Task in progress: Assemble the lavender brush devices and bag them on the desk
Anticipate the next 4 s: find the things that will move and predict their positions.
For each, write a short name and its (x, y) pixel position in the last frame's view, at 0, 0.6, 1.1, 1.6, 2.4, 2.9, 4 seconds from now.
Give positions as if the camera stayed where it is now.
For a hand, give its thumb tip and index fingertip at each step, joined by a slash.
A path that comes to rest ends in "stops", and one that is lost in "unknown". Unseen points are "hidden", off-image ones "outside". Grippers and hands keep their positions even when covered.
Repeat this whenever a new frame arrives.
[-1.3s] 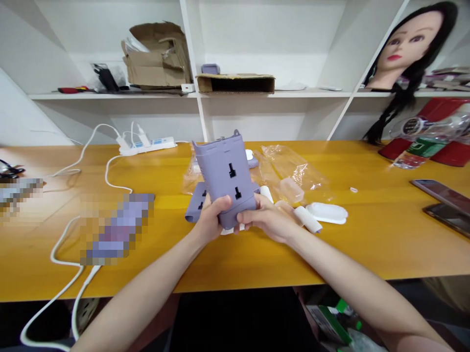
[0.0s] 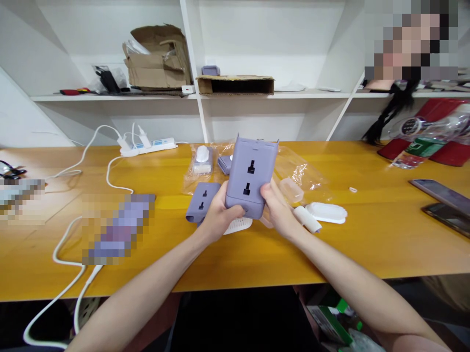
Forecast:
lavender brush device body: (251, 177) (268, 187) (270, 183) (264, 179) (268, 181) (267, 182) (252, 170)
left hand: (243, 209)/(242, 187) (268, 225)/(264, 210) (269, 227)/(262, 213) (264, 218)/(258, 205) (264, 221)/(260, 205) (270, 220)/(261, 208) (256, 206)/(232, 175)
right hand: (262, 180)/(250, 172) (269, 174)/(265, 161) (273, 166)/(269, 160) (262, 160)/(264, 156) (273, 164)/(259, 162) (272, 167)/(254, 166) (258, 174)/(255, 159)

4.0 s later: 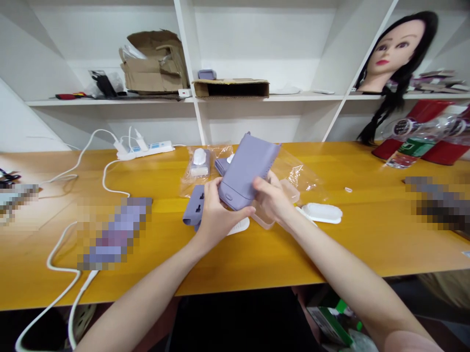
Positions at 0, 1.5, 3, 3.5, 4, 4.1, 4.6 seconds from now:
lavender brush device body: (248, 172) (250, 178) (263, 172) (264, 176) (254, 172) (247, 173) (242, 170)
left hand: (251, 207)/(228, 177) (255, 210)/(245, 196) (248, 198)/(238, 194) (247, 200)/(239, 194) (249, 205)/(238, 197) (251, 205)/(240, 195) (249, 201)/(238, 189)

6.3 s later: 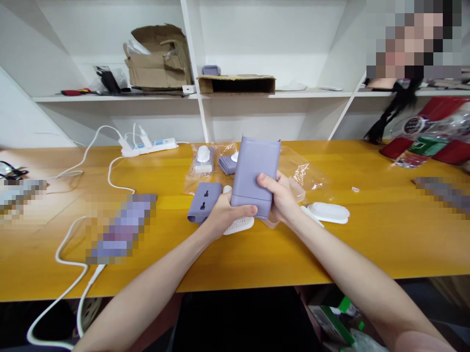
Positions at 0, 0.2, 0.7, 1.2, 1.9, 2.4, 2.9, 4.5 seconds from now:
lavender brush device body: (256, 177) (260, 183) (270, 185) (264, 187) (252, 170) (253, 175) (251, 176) (233, 182)
left hand: (258, 207)/(253, 194) (253, 204)/(264, 196) (257, 215)/(267, 211) (246, 221)/(243, 212) (244, 198)/(243, 181) (253, 202)/(244, 185) (254, 203)/(246, 186) (215, 175)/(231, 172)
right hand: (259, 173)/(255, 170) (280, 159)/(251, 166) (293, 161)/(252, 161) (281, 174)/(251, 171) (257, 170)/(257, 162) (255, 175)/(255, 168) (253, 177)/(255, 170) unknown

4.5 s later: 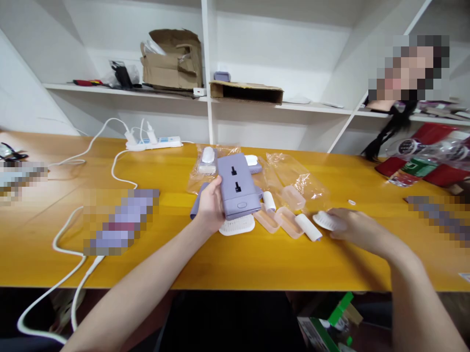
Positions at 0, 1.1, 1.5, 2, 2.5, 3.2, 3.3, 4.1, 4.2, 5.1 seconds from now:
lavender brush device body: (238, 185) (243, 197) (245, 198) (248, 200) (248, 201) (244, 198) (247, 200) (240, 194) (242, 195) (245, 199)
white oval brush: hidden (262, 195) (262, 197) (264, 198) (263, 198) (260, 192) (263, 192) (248, 181) (251, 183) (245, 187)
left hand: (222, 176)/(237, 175) (243, 188)/(245, 180) (244, 192)/(243, 179) (248, 194)/(251, 180) (249, 196)/(251, 181) (241, 191)/(248, 186) (244, 192)/(249, 183) (225, 176)/(250, 179) (233, 179)/(251, 182) (236, 184)/(251, 184)

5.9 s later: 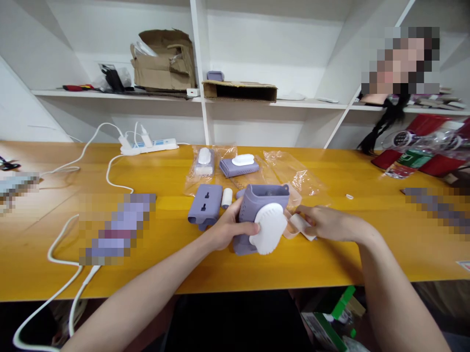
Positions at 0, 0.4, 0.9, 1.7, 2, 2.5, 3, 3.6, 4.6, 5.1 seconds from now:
lavender brush device body: (258, 217) (262, 222) (254, 231) (254, 231) (255, 229) (254, 229) (252, 227) (250, 237) (267, 221) (241, 217)
white oval brush: (269, 228) (269, 238) (256, 230) (256, 233) (259, 236) (260, 237) (258, 237) (256, 233) (271, 245) (247, 210)
white ribbed insert: (307, 224) (306, 224) (288, 180) (284, 189) (281, 194) (285, 196) (280, 194) (270, 193) (289, 207) (261, 179)
left hand: (261, 228)/(263, 199) (262, 230)/(269, 207) (253, 212)/(262, 207) (254, 213)/(264, 206) (256, 218)/(267, 206) (257, 218)/(266, 209) (257, 219)/(265, 210) (259, 215)/(266, 213) (272, 234)/(270, 210) (245, 191)/(251, 198)

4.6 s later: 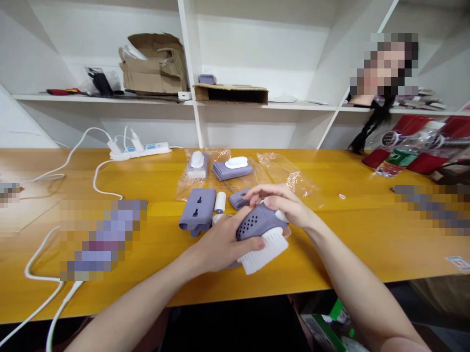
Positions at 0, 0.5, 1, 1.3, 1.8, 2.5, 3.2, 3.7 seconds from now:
lavender brush device body: (258, 225) (234, 222) (236, 225) (238, 230) (239, 233) stops
white oval brush: (263, 250) (240, 214) (242, 216) (245, 222) (245, 227) (246, 231) (245, 226) (245, 226)
white ribbed insert: (278, 212) (251, 182) (253, 185) (258, 190) (257, 192) (257, 192) (253, 190) (253, 190)
translucent plastic cap: hidden (284, 197) (281, 195) (289, 175) (258, 186) (256, 189) stops
left hand: (264, 239)/(263, 214) (237, 195)/(244, 201) (238, 198)/(245, 207) (242, 203)/(248, 207) (244, 207)/(251, 208) (247, 210)/(254, 208) (244, 204)/(253, 213) (244, 205)/(253, 214)
right hand: (259, 199)/(246, 201) (284, 184)/(281, 183) (276, 195)/(276, 185) (287, 177)/(284, 167) (265, 188)/(251, 176) (261, 192)/(247, 180) (256, 190)/(245, 185) (256, 190)/(246, 186)

